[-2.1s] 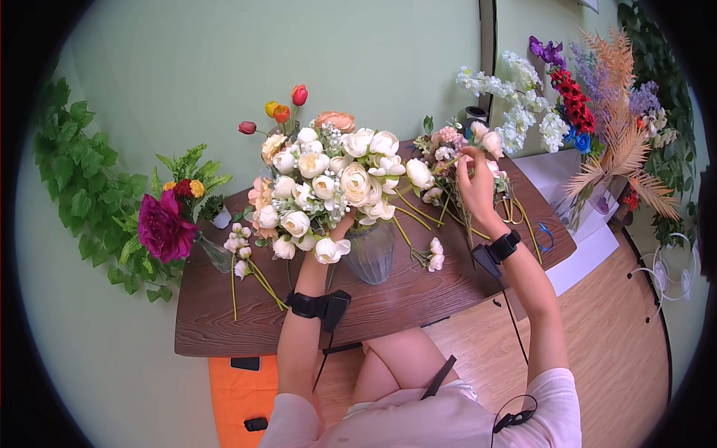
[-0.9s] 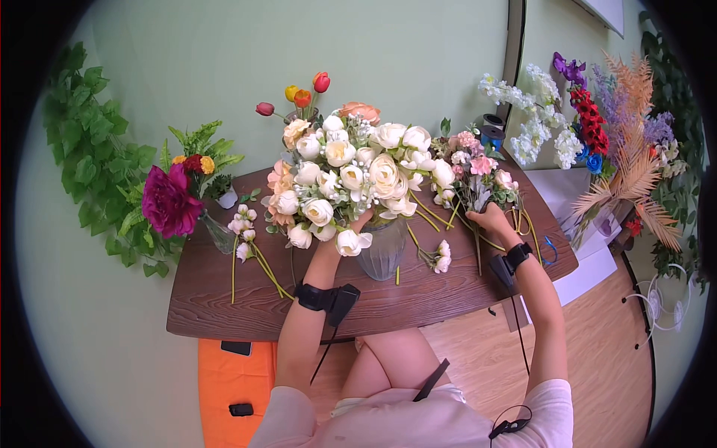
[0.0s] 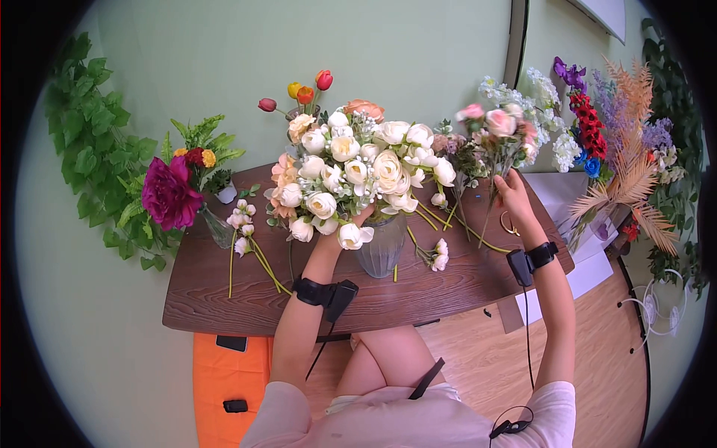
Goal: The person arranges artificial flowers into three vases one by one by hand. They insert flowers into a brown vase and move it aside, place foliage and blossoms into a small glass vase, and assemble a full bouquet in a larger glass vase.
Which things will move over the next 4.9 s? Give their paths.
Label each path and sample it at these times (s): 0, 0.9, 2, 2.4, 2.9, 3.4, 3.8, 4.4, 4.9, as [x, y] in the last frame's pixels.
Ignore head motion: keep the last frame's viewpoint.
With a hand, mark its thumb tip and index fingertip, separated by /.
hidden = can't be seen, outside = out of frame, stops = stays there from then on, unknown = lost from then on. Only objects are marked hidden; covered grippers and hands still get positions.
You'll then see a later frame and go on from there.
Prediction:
white and peach flower bouquet: [352, 174] [346, 170] [337, 168] [333, 169] [337, 170] [346, 177] [343, 178] hidden hidden
pink rose bunch: [496, 137] [546, 152] [458, 139] [440, 161] [444, 152] [436, 145] [433, 146] [421, 150] [430, 155]
left hand: [376, 202]/[367, 173] [372, 198]/[356, 166] [345, 194]/[333, 173] [350, 193]/[334, 171] [356, 196]/[344, 176] [378, 218]/[362, 185] [389, 220]/[381, 187] unknown
right hand: [496, 176]/[495, 172] [499, 166]/[493, 159] [402, 185]/[401, 188] [407, 209]/[406, 201] [413, 194]/[412, 173] [394, 198]/[386, 191] [392, 198]/[382, 191] [395, 192]/[391, 184] [390, 204]/[389, 193]

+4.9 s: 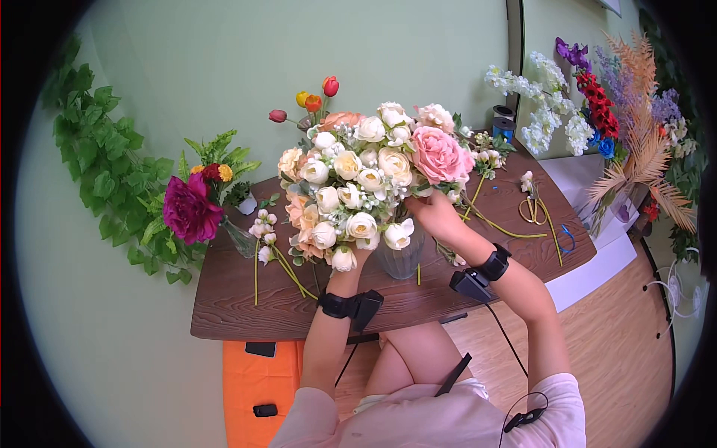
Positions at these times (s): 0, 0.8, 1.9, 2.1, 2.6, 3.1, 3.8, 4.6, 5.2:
white and peach flower bouquet: hidden [352, 184] [354, 190] [356, 189] [352, 190] [353, 188] [352, 178] [342, 182] [352, 163]
pink rose bunch: [439, 151] [444, 151] [451, 169] [451, 164] [446, 168] [444, 159] [427, 133] [431, 128] [435, 124]
lilac and peach flower bunch: hidden hidden hidden hidden [504, 121] [555, 159] [526, 140] [452, 131] [436, 206]
right hand: [404, 203]/[403, 192] [403, 187]/[395, 175] [455, 194]/[463, 190] [461, 186]/[466, 186] [484, 172]/[489, 174] [507, 176]/[501, 195] [457, 165]/[433, 179] [420, 177]/[413, 162] [426, 216]/[419, 196]

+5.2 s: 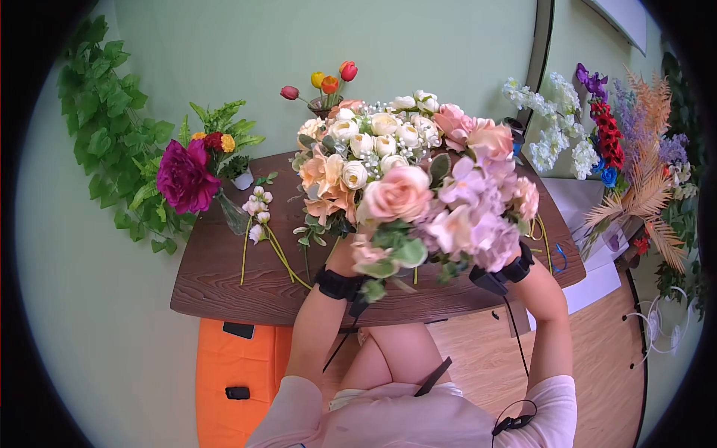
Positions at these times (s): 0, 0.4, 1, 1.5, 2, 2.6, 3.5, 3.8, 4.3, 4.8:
white and peach flower bouquet: [364, 151] [368, 147] [369, 150] [375, 154] [375, 153] [372, 150] [387, 142] [387, 142] [369, 144] [369, 151]
pink rose bunch: [454, 125] [458, 123] [466, 130] [475, 138] [475, 140] [476, 139] [478, 174] [476, 175] [468, 161] [460, 149]
lilac and peach flower bunch: [448, 207] [438, 200] [444, 208] [432, 218] [428, 218] [415, 213] [392, 217] [391, 214] [379, 218] [390, 217]
left hand: [359, 231]/[363, 209] [367, 219]/[370, 199] [376, 225]/[377, 204] [370, 234]/[371, 213] [362, 254]/[363, 232] [379, 251]/[380, 229] [386, 206]/[387, 188] [384, 211]/[384, 194] [379, 236]/[379, 218] [377, 243]/[377, 227]
right hand: [438, 216]/[432, 194] [431, 227]/[426, 204] [423, 235]/[420, 211] [416, 240]/[414, 216] [421, 255]/[421, 231] [429, 240]/[430, 217] [423, 241]/[420, 225] [448, 229]/[453, 211] [446, 183]/[457, 114] [441, 178]/[446, 136]

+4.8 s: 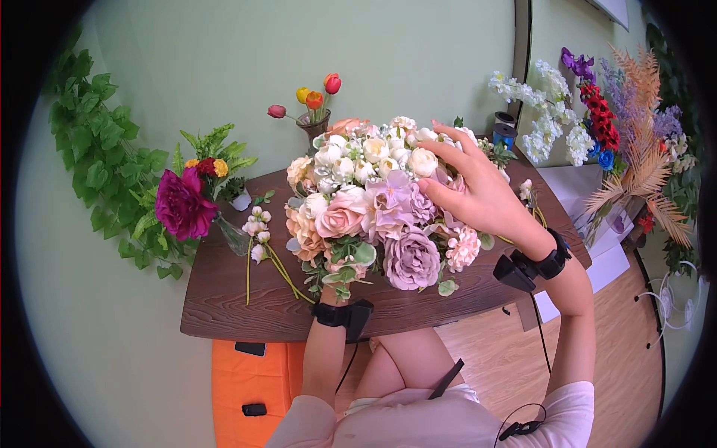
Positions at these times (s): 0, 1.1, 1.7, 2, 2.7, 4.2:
white and peach flower bouquet: [358, 162] hidden hidden [370, 159] [338, 154] [326, 154]
pink rose bunch: [450, 151] hidden hidden [479, 188] [451, 182] [461, 203]
lilac and peach flower bunch: [387, 226] hidden hidden [392, 229] [353, 225] [379, 229]
blush three-bloom flower stem: hidden hidden hidden hidden [501, 190] [545, 102]
right hand: [425, 188]/[428, 143] [480, 242]/[476, 200] [537, 230]/[533, 177] [487, 217]/[479, 202] [409, 247]/[405, 231] [544, 106]/[538, 111]

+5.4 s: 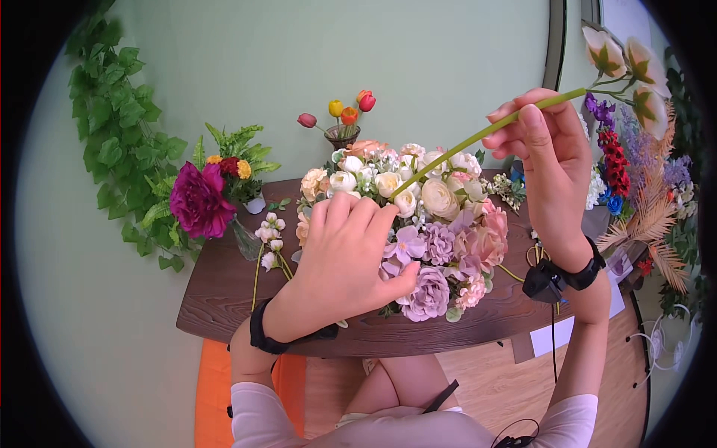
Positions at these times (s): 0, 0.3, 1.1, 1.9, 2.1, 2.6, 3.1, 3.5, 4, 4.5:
blush three-bloom flower stem: [571, 99] [530, 95] [463, 108] [524, 132] [530, 132] [497, 158] [458, 152] [448, 163] [411, 154] [423, 120]
left hand: [404, 265]/[397, 214] [400, 270]/[405, 216] [397, 279]/[406, 222] [394, 282]/[405, 230] [392, 281]/[401, 234] [365, 347]/[362, 346] unknown
right hand: [534, 110]/[516, 99] [488, 123]/[477, 120] [416, 162]/[425, 163] [428, 167]/[432, 163] [427, 169]/[433, 163] [417, 201]/[425, 194] [416, 188]/[426, 188] [413, 202]/[419, 199] [401, 200]/[407, 195] [404, 145]/[417, 155]

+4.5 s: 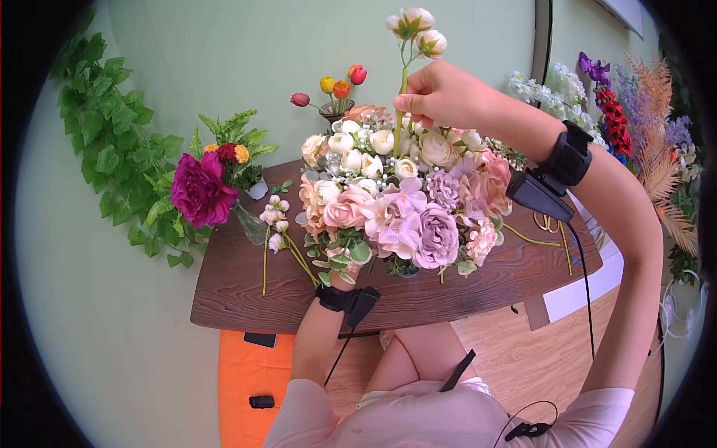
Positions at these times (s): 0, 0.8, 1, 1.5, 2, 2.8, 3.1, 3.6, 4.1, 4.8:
blush three-bloom flower stem: [407, 65] [374, 107] [382, 104] [369, 125] [381, 169] [382, 162] [386, 160] [396, 156] [407, 151] [407, 151]
curved white flower stem: [521, 236] [521, 236] [521, 236] [521, 236] [521, 236] [521, 236] [521, 236] [505, 225] [505, 173] [590, 40]
right hand: [396, 102]/[410, 112] [395, 164]/[409, 162] [394, 164]/[406, 162] [414, 149]/[399, 118] [402, 170]/[389, 169] [420, 175]/[399, 157] [529, 113]/[507, 96] [512, 230]/[516, 224] [530, 204]/[532, 203] [574, 48]/[552, 44]

